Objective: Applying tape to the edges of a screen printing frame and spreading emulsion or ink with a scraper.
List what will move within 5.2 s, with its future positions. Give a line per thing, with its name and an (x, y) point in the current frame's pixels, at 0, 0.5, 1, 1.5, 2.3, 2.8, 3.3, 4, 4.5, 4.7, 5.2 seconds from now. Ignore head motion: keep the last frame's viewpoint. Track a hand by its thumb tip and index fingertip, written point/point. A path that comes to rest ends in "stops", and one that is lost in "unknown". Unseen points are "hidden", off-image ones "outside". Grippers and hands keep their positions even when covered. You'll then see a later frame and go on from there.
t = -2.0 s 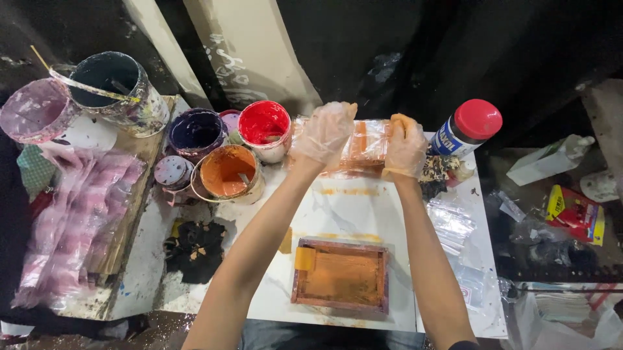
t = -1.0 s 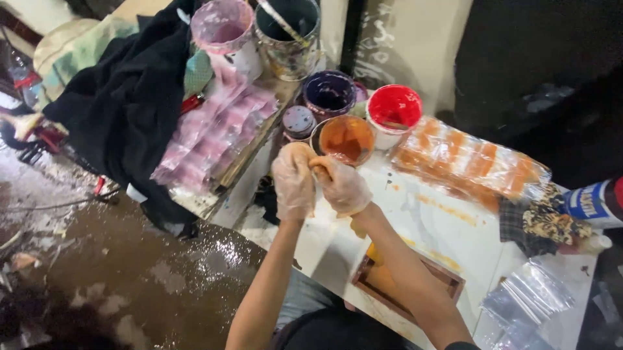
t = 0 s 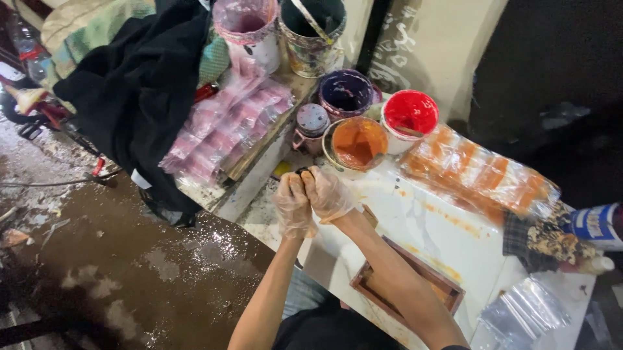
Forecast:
black paint-stained rag: (303, 177) (368, 190) (382, 175) (386, 181) (467, 230) (410, 196) (467, 235) (401, 222) (388, 224) (416, 245) (428, 230)
left hand: (300, 175)/(302, 180) (386, 190)/(387, 180) (413, 194)/(416, 184) (409, 205)/(413, 184) (485, 229)/(481, 228) (441, 209)/(428, 202) (494, 239)/(488, 237) (428, 245)/(429, 238) (409, 249)/(415, 243) (441, 270)/(445, 263) (455, 245)/(457, 247)
right hand: (305, 173)/(306, 172) (398, 189)/(391, 175) (486, 207)/(487, 213) (483, 224)/(479, 229) (524, 246)/(489, 250) (544, 249)/(505, 251) (556, 265)/(518, 259) (505, 243)/(497, 246) (505, 240)/(489, 244) (524, 252)/(498, 257) (526, 241)/(521, 233)

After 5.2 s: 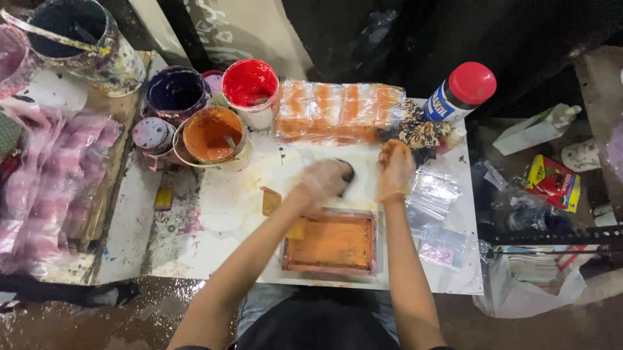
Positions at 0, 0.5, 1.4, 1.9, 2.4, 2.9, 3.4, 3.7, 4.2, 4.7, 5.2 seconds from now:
black paint-stained rag: (343, 174) (278, 151) (264, 170) (229, 190) (279, 165) (352, 152) (329, 144) (377, 164) (378, 206) (303, 183) (342, 189)
left hand: (342, 180)/(348, 180) (288, 159)/(288, 158) (271, 177)/(269, 179) (244, 187)/(236, 197) (293, 171)/(283, 169) (359, 162)/(352, 155) (340, 148)/(332, 149) (379, 167)/(374, 168) (381, 211)/(380, 202) (305, 201)/(306, 190) (341, 204)/(342, 196)
right hand: (397, 146)/(390, 140) (396, 144)/(383, 136) (390, 143)/(374, 141) (377, 153)/(369, 149) (373, 155)/(368, 157) (396, 152)/(383, 170) (418, 156)/(385, 156) (426, 155)/(388, 155) (421, 146)/(386, 148) (419, 141)/(384, 146) (415, 140)/(381, 143)

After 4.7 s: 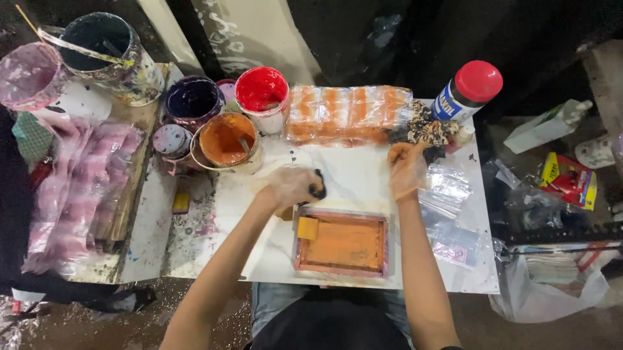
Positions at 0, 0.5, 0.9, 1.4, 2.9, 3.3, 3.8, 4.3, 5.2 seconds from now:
black paint-stained rag: (315, 187) (354, 191) (393, 195) (379, 161) (332, 153) (289, 166) (328, 156) (248, 189) (199, 216)
left hand: (318, 204)/(319, 193) (354, 205)/(354, 198) (392, 209)/(384, 199) (376, 160)/(375, 162) (337, 158)/(336, 157) (295, 169)/(291, 167) (320, 164)/(314, 134) (237, 191)/(233, 180) (230, 197)/(240, 202)
right hand: (429, 142)/(394, 148) (425, 140)/(392, 145) (435, 142)/(402, 145) (424, 142)/(392, 150) (402, 147)/(380, 162) (371, 156)/(369, 165) (323, 155)/(326, 140) (250, 181)/(260, 181) (258, 175)/(255, 192)

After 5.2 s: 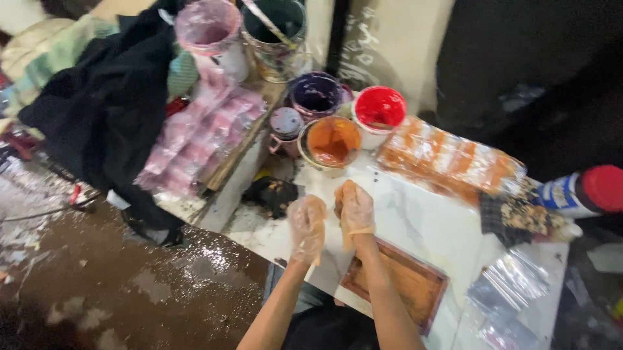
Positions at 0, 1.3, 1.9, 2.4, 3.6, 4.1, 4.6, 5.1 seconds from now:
clear plastic strip: hidden hidden (549, 290) (527, 277) (564, 287) (507, 234) (423, 215) (420, 217)
left hand: (319, 194)/(324, 202) (459, 241)/(462, 250) (544, 255)/(549, 248) (512, 260)/(513, 249) (588, 311)/(599, 266) (504, 207)/(510, 215) (382, 191)/(381, 197) (371, 206)/(365, 214)
right hand: (346, 183)/(336, 198) (505, 203)/(472, 217) (586, 264)/(551, 280) (562, 283)/(569, 284) (602, 277)/(592, 285) (517, 244)/(534, 213) (464, 234)/(466, 231) (465, 232)/(473, 229)

